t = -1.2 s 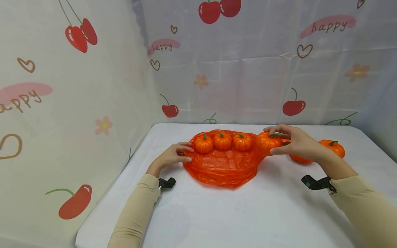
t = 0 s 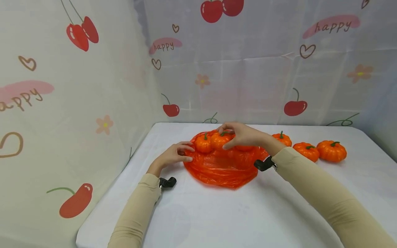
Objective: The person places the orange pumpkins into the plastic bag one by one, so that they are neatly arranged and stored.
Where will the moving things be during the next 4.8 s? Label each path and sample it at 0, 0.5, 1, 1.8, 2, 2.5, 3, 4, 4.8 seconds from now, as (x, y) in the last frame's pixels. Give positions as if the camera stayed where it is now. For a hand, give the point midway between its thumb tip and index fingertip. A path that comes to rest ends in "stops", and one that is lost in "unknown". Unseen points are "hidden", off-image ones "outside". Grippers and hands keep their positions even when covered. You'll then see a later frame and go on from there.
small orange pumpkin: (222, 141) (208, 149) (206, 152) (205, 156) stops
right hand: (223, 142) (208, 151) (207, 154) (209, 152) (213, 150) (231, 150) (250, 148) (301, 141) (327, 140)

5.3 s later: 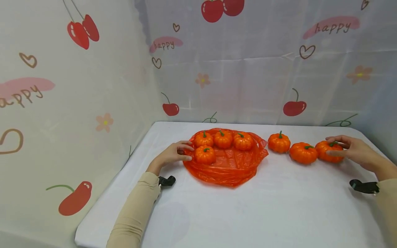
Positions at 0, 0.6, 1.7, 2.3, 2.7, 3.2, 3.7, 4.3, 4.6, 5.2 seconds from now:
small orange pumpkin: (330, 151) (331, 147) (303, 135) (278, 136) (257, 136) (241, 140) (229, 144) (225, 149) stops
right hand: (326, 148) (329, 144) (299, 133) (275, 134) (256, 136) (238, 141) (227, 145) (224, 151) (223, 153) (227, 148)

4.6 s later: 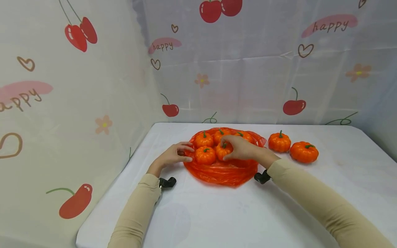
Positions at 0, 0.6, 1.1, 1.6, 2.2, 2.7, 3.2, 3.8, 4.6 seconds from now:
small orange pumpkin: (304, 152) (304, 152) (304, 152) (304, 152) (304, 152) (304, 152) (304, 152) (304, 148) (288, 139)
right hand: (223, 153) (228, 148) (252, 142) (275, 145) (296, 143) (304, 146) (304, 151) (302, 146) (287, 137)

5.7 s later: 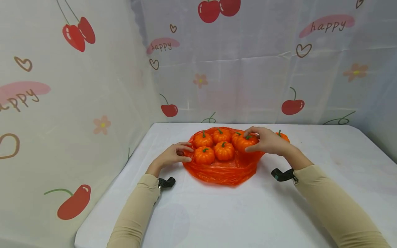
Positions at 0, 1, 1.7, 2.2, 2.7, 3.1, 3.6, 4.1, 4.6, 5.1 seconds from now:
small orange pumpkin: (247, 144) (244, 153) stops
small orange pumpkin: (280, 139) (280, 139) (280, 139) (280, 139) (278, 142) (278, 142) (278, 140) (273, 134) (262, 132) (245, 137)
right hand: (247, 145) (244, 156) (264, 134) (280, 133) (281, 139) (279, 141) (280, 139) (274, 132) (263, 131) (246, 136)

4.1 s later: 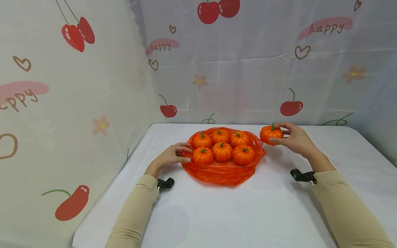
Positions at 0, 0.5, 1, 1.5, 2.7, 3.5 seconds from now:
small orange pumpkin: (271, 135) (260, 133) (243, 138) (230, 148) (222, 158) (221, 165)
right hand: (273, 133) (262, 132) (245, 137) (231, 146) (223, 158) (224, 167)

